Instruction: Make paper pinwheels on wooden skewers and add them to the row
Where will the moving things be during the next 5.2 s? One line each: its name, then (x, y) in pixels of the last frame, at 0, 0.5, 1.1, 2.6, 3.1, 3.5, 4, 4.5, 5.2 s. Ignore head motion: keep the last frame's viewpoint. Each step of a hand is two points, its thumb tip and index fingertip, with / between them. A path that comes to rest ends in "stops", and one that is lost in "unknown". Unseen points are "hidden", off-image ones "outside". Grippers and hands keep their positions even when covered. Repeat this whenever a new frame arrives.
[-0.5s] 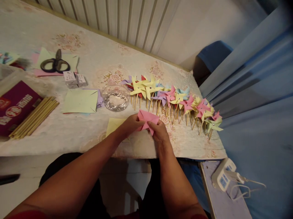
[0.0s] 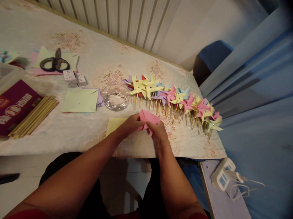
pink paper pinwheel: (148, 121) (148, 121) (147, 126) (148, 122) (146, 121) (144, 119) (141, 119) (143, 118) (144, 118)
left hand: (146, 124)/(147, 122) (145, 124)/(148, 122) (143, 128)/(145, 129) (148, 122)/(148, 121) (146, 120)/(145, 121) (145, 118)/(145, 119) (142, 118)/(139, 120) (144, 121)/(139, 123) (145, 120)/(145, 121)
right hand: (146, 122)/(146, 120) (146, 121)/(146, 119) (150, 125)/(150, 125) (149, 120)/(148, 121) (148, 121)/(147, 120) (150, 121)/(154, 116) (147, 123)/(143, 122) (146, 123)/(146, 124) (147, 123)/(148, 125)

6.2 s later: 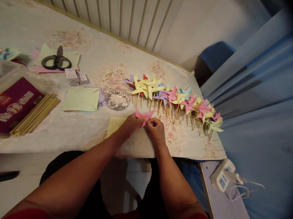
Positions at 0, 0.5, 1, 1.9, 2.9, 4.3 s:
left hand: (145, 121)/(143, 123) (145, 120)/(142, 123) (146, 122)/(142, 124) (148, 123)/(147, 125) (152, 123)/(151, 122) (143, 116)/(142, 116)
right hand: (147, 122)/(148, 125) (147, 121)/(148, 124) (150, 120)/(149, 121) (147, 122)/(147, 120) (152, 119)/(152, 116) (150, 121)/(150, 124)

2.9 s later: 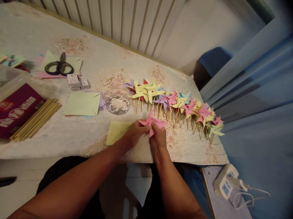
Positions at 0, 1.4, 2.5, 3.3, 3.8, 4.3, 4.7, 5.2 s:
pink paper pinwheel: (151, 123) (144, 120) (144, 122) (145, 122) (145, 123) (145, 123) (145, 123) (147, 125)
left hand: (153, 127)/(152, 126) (144, 121)/(143, 121) (145, 124)/(142, 127) (146, 125)/(144, 127) (148, 125)/(145, 128) (148, 125)/(146, 128) (148, 125)/(146, 128) (149, 127)/(147, 129)
right hand: (152, 123)/(153, 121) (150, 125)/(151, 129) (149, 125)/(147, 125) (150, 124)/(150, 127) stops

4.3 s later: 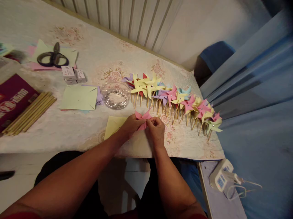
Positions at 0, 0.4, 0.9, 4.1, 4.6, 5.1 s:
pink paper pinwheel: (143, 119) (143, 118) (146, 120) (139, 124) (139, 117) (141, 114)
small metal thumbtack: hidden hidden hidden (110, 94) (156, 121) (151, 126)
left hand: (147, 120)/(145, 124) (146, 120)/(145, 123) (148, 122)/(146, 125) (144, 124)/(142, 124) (139, 119)/(139, 119) (140, 116)/(139, 117)
right hand: (148, 120)/(149, 123) (148, 120)/(149, 122) (150, 121)/(150, 124) (116, 96)/(114, 97) (156, 122)/(157, 123) (154, 128)/(153, 131)

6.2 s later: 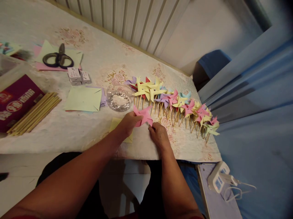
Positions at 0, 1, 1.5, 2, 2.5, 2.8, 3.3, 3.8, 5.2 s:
right hand: (151, 127)/(151, 131) (151, 128)/(149, 130) (151, 128)/(150, 130) (150, 127)/(149, 129) (150, 127)/(150, 131) (149, 126)/(151, 131) (149, 127)/(151, 132) (149, 127)/(149, 132) (150, 121)/(149, 124)

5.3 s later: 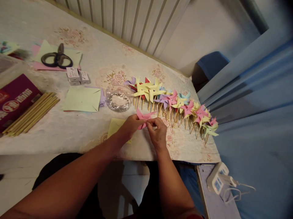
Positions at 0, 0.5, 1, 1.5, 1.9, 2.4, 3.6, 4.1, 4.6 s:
left hand: (149, 121)/(148, 121) (148, 121)/(147, 122) (146, 121)/(144, 123) stops

